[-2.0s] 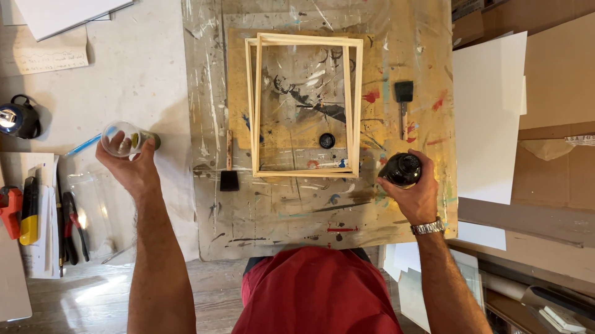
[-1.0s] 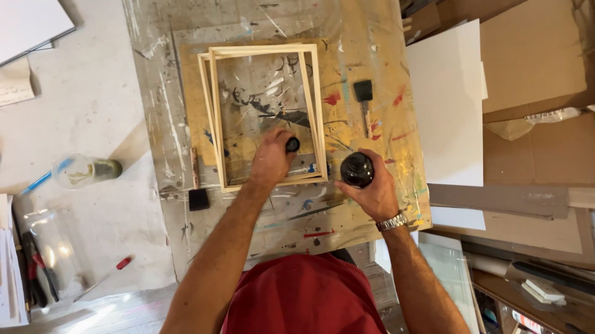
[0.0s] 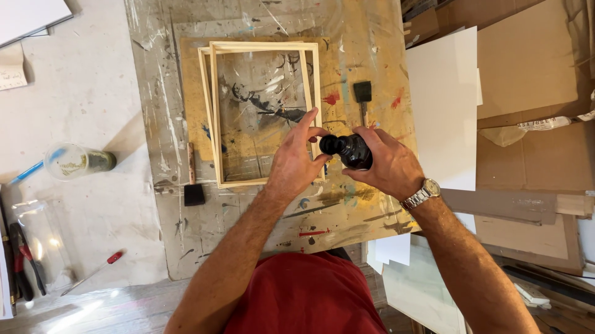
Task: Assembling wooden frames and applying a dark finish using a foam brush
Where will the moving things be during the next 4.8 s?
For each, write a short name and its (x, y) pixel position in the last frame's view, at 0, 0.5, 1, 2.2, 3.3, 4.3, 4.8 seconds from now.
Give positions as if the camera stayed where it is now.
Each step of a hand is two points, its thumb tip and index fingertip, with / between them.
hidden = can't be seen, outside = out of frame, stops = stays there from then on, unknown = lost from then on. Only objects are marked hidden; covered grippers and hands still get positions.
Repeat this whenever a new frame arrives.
black bottle with label: (353, 151) (352, 139) (294, 91) (285, 87) stops
black bottle cap: (329, 145) (300, 139) (272, 142) (272, 150) stops
black foam brush with wooden handle: (192, 182) (192, 182) (192, 182) (188, 210) (300, 181) (283, 150) (302, 141)
left hand: (328, 158)/(315, 109) (300, 153)/(288, 112) (271, 157)/(264, 122) (208, 203)/(190, 198) (259, 205)/(266, 208) (243, 190)/(239, 184) (265, 190)/(264, 182)
right hand: (346, 170)/(352, 130) (330, 158)/(355, 118) (270, 110)/(296, 73) (251, 202)/(250, 187) (312, 180)/(306, 175) (287, 156)/(285, 148) (309, 147)/(310, 140)

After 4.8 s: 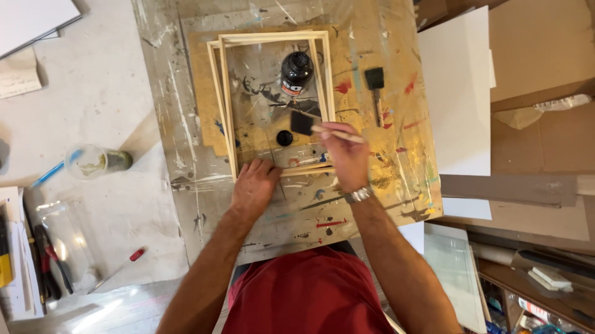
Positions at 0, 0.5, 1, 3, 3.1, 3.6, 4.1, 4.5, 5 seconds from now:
black foam brush with wooden handle: (317, 128) (499, 191) (418, 258) (468, 213) (431, 203) (439, 201) (442, 208) (440, 209) (437, 199)
light wooden frame: (278, 104) (214, 57) (348, 186) (365, 213) (363, 213) (364, 221) (369, 222) (374, 220) (368, 218)
light wooden frame: (271, 107) (271, 107) (271, 107) (271, 107) (271, 107) (277, 108) (281, 25) (229, 4) (208, 99)
left hand: (279, 181)/(278, 173) (217, 117)/(209, 114) (284, 213)/(273, 234) (274, 243)/(281, 222) (271, 246)/(283, 223) (267, 182)/(270, 181) (255, 92)/(256, 98) (206, 46)/(210, 40) (272, 219)/(287, 188)
right hand: (325, 134)/(324, 127) (501, 204)/(505, 194) (432, 265)/(427, 255) (419, 243)/(429, 230) (388, 229)/(401, 216) (405, 218)/(404, 215) (412, 219)/(410, 218) (416, 218)/(411, 220) (412, 213)/(409, 213)

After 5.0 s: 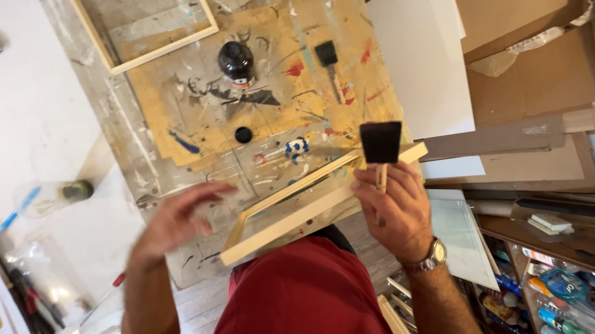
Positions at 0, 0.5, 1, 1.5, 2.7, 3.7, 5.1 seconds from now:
black foam brush with wooden handle: (381, 167) (453, 196) (283, 198) (267, 199) (273, 144) hidden (345, 163)
light wooden frame: (316, 199) (308, 184) (314, 182) (319, 182) (324, 188) stops
left hand: (214, 220)/(228, 184) (234, 230)/(223, 206) (239, 221)/(229, 198) (241, 222)/(233, 199) (241, 228)/(237, 207) stops
right hand: (360, 186)/(354, 187) (419, 219)/(424, 211) (293, 192)/(286, 190) (275, 191)/(277, 194) (285, 149)/(285, 142) (346, 179)/(344, 176) (343, 186)/(340, 183)

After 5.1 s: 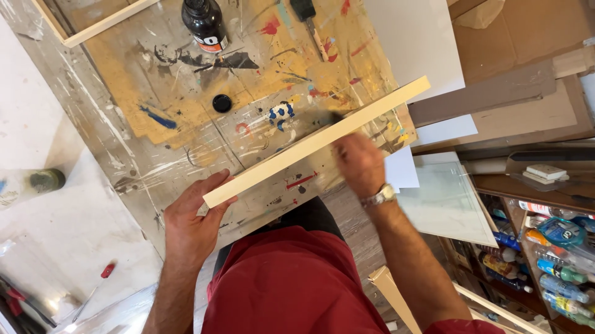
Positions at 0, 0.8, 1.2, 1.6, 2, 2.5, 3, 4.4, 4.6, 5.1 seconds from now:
black foam brush with wooden handle: (336, 124) (333, 125) (324, 132) (269, 164) (369, 156) (397, 197) (250, 128) (249, 167) (309, 140) (303, 130)
light wooden frame: (316, 141) (316, 141) (313, 142) (314, 147) (314, 154) (299, 122) (308, 139) (303, 134) (301, 131) (307, 139)
left hand: (235, 194)/(226, 171) (235, 194)/(225, 173) (239, 203)/(211, 169) (229, 204)/(226, 183) (248, 193)/(246, 176) (285, 132)/(274, 117) (218, 187)/(210, 172) (212, 186)/(203, 169) (213, 188)/(205, 171) (213, 193)/(213, 181)
right hand: (336, 149)/(333, 146) (330, 150)/(331, 151) (320, 153)/(320, 151) (286, 163)/(290, 165) (379, 154)/(384, 151) (423, 200)/(420, 196) (279, 141)/(277, 145) (260, 160)/(258, 158) (315, 145)/(313, 146) (304, 154)/(303, 154)

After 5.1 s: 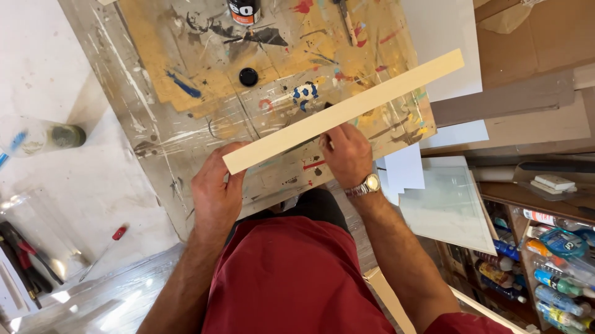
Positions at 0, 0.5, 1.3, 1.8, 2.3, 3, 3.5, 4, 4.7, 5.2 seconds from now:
black foam brush with wooden handle: (328, 111) (336, 110) (317, 119) (275, 151) (279, 147) (263, 80) (339, 115) (306, 143) (298, 150) (275, 161)
light wooden frame: (342, 111) (346, 114) (341, 116) (344, 115) (345, 114) (335, 95) (341, 98) (343, 102) (348, 110) (352, 109)
left hand: (243, 157)/(245, 145) (245, 157)/(248, 144) (241, 155)/(248, 145) (241, 157)/(249, 145) (240, 156)/(249, 144) (243, 151)/(237, 137) (244, 150)/(237, 133) (250, 150)/(242, 144) (246, 154)/(247, 140) (249, 155)/(245, 138)
right hand: (326, 135)/(326, 134) (326, 135)/(333, 135) (295, 145)/(303, 146) (282, 158)/(292, 161) (294, 158)/(299, 160) (266, 85)/(266, 78) (337, 121)/(336, 119) (296, 142)/(294, 136) (296, 153)/(295, 150) (282, 151)/(286, 154)

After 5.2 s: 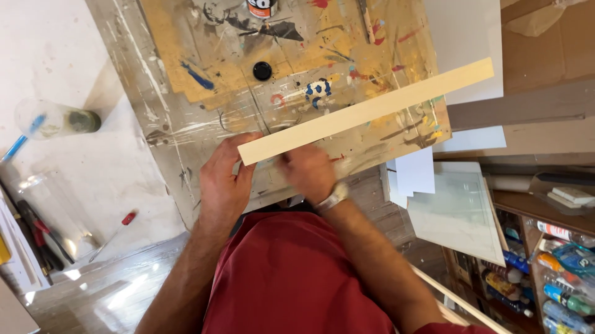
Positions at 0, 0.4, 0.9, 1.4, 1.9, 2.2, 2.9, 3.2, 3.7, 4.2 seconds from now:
black foam brush with wooden handle: (284, 158) (342, 155) (375, 171) (386, 177) (392, 188) (347, 127) (280, 78) (276, 127) (274, 132) (286, 133)
light wooden frame: (363, 110) (398, 111) (422, 116) (352, 101) (417, 82) (361, 105) (335, 91) (342, 97) (341, 100) (345, 107)
left hand: (257, 152)/(254, 134) (319, 126)/(336, 69) (361, 68)/(403, 27) (311, 106)/(295, 56) (348, 96)/(341, 69) (261, 151)/(250, 134) (243, 137)/(239, 123) (243, 140)/(239, 126) (244, 141)/(239, 127) (246, 145)/(239, 133)
right hand: (291, 149)/(294, 152) (342, 154)/(347, 152) (382, 174)/(386, 171) (395, 181)/(396, 177) (412, 191)/(410, 185) (366, 130)/(363, 124) (298, 77)/(300, 75) (288, 119)/(289, 121) (286, 127)/(284, 128) (309, 126)/(307, 125)

